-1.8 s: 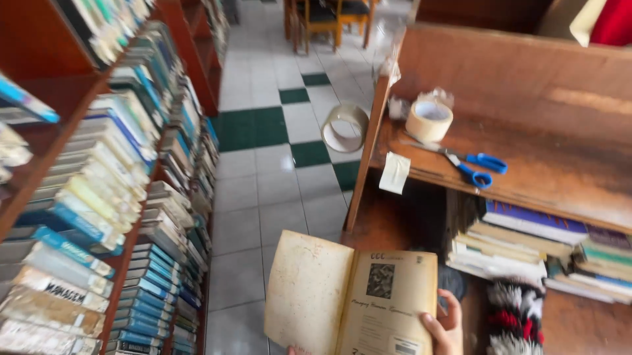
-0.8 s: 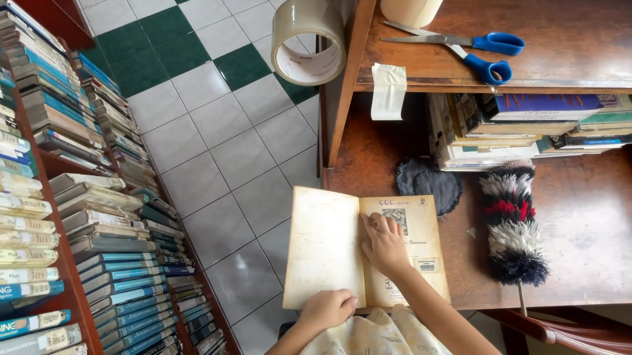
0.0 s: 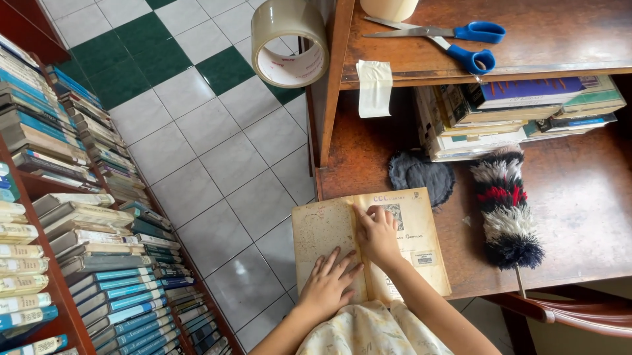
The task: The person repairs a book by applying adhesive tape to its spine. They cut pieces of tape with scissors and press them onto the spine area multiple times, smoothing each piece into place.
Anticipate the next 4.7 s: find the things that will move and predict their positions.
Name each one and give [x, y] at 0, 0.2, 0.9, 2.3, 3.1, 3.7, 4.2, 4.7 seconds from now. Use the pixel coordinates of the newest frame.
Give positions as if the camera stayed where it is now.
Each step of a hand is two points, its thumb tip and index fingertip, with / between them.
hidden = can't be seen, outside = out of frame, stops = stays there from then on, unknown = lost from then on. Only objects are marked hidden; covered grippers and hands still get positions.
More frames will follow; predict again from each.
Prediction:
old yellowed book: [367, 250] [366, 252] [373, 239] stops
blue-handled scissors: [446, 38] [446, 38] [446, 38] [485, 26] [480, 93] [486, 90] [453, 89] [453, 95]
short piece of masking tape: [374, 102] [374, 102] [374, 102] [375, 105] [374, 110] [375, 110] [375, 110] [377, 118]
left hand: [355, 292]/[362, 266] [367, 314]/[370, 269] [390, 296]/[390, 260] [386, 118]/[396, 115] [384, 116]/[395, 120] [386, 119]/[394, 121] [389, 118]/[395, 122] [391, 126]/[399, 129]
right hand: [359, 225]/[355, 204] [360, 216]/[361, 204] [363, 219]/[362, 190] [521, 28]/[504, 34] [527, 94]/[522, 107] [534, 87]/[533, 100] [493, 89]/[492, 100] [499, 94]/[484, 100]

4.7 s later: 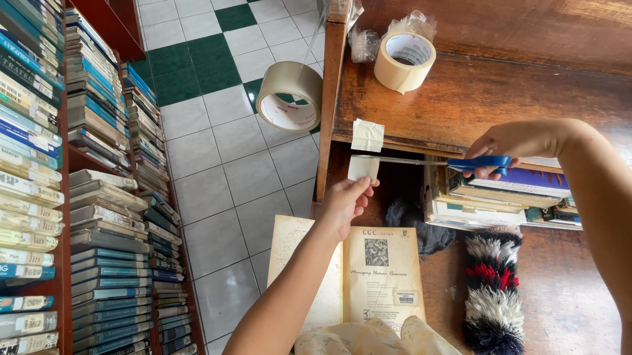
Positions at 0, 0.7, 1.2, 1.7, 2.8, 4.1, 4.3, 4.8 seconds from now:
blue-handled scissors: [444, 163] [457, 119] stops
short piece of masking tape: [363, 169] [353, 239] [351, 234] [347, 237] [347, 244] [345, 239] stops
left hand: [369, 179]/[377, 183] [357, 243]/[335, 244] [345, 243]/[333, 256] [342, 270]/[347, 254] [341, 235]/[338, 235] stops
right hand: [475, 172]/[463, 175] [483, 128]/[486, 116] [351, 221]/[350, 218] [339, 225]/[342, 220] [354, 237]/[357, 235] [352, 231]/[352, 227] [352, 234]/[351, 229] [351, 235]/[348, 229]

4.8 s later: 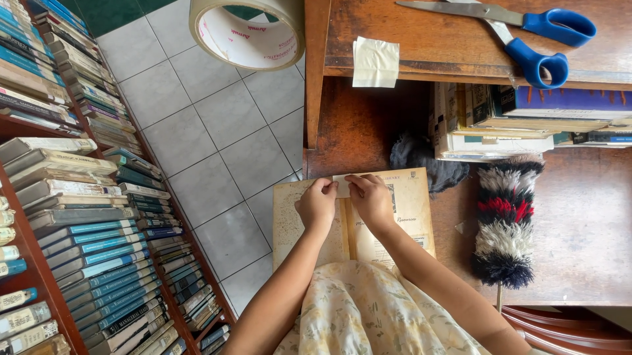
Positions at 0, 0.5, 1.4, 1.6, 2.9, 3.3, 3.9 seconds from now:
left hand: [338, 184]/[334, 187] [342, 183]/[335, 188] [343, 190]/[325, 183] [339, 191]/[329, 167] [337, 190]/[337, 176] [338, 192]/[338, 177] [346, 195]/[335, 177]
right hand: [352, 186]/[348, 180] [352, 187]/[348, 180] [351, 187]/[347, 180] [354, 195]/[345, 187] [349, 200]/[348, 196] [346, 178]/[346, 171] [349, 200]/[351, 173]

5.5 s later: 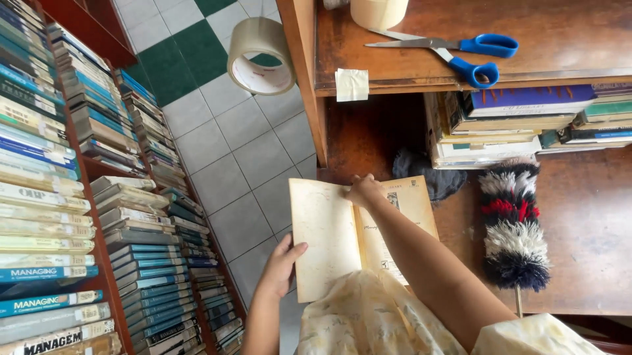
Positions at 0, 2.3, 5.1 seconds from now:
old yellowed book: [359, 239] hidden [339, 211]
roll of cream masking tape: [378, 11] [378, 11] [331, 243]

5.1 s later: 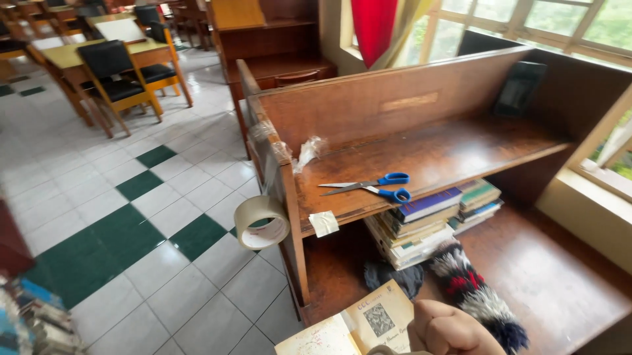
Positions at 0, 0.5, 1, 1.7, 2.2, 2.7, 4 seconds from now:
roll of cream masking tape: [387, 350] [376, 328] [391, 332] [406, 335] [389, 324] [349, 262] [336, 276]
long strip of masking tape: hidden hidden hidden hidden [377, 292] [328, 233] [322, 241]
right hand: [397, 346]/outside [381, 304]/[378, 301] [409, 298]/[387, 338] [385, 317]/[387, 325] [375, 292]/[393, 284] [320, 230]/[333, 213] [314, 219]/[317, 215]

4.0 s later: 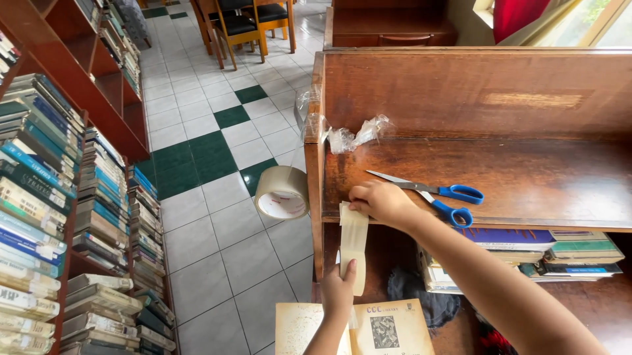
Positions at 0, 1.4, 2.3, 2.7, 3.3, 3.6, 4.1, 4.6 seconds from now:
blue-handled scissors: [431, 193] [452, 199] [456, 258] [437, 305] [420, 292] [404, 290] [402, 291] [423, 295]
roll of cream masking tape: [353, 274] [350, 286] [352, 307] [352, 305] [352, 308] [352, 307] [354, 315] [381, 296]
long strip of masking tape: [354, 232] [352, 241] [354, 243] [354, 242] [354, 244] [354, 243] [354, 244] [360, 242]
left hand: [354, 261]/[355, 275] [358, 275]/[356, 284] [362, 294]/[338, 279] [364, 297]/[340, 271] [364, 301]/[339, 272] [363, 302]/[341, 272] [365, 311]/[345, 285] [398, 330]/[416, 279]
right hand: [350, 206]/[356, 203] [493, 219]/[477, 193] [480, 295]/[455, 280] [465, 342]/[458, 311] [454, 314]/[444, 290] [441, 300]/[426, 304] stops

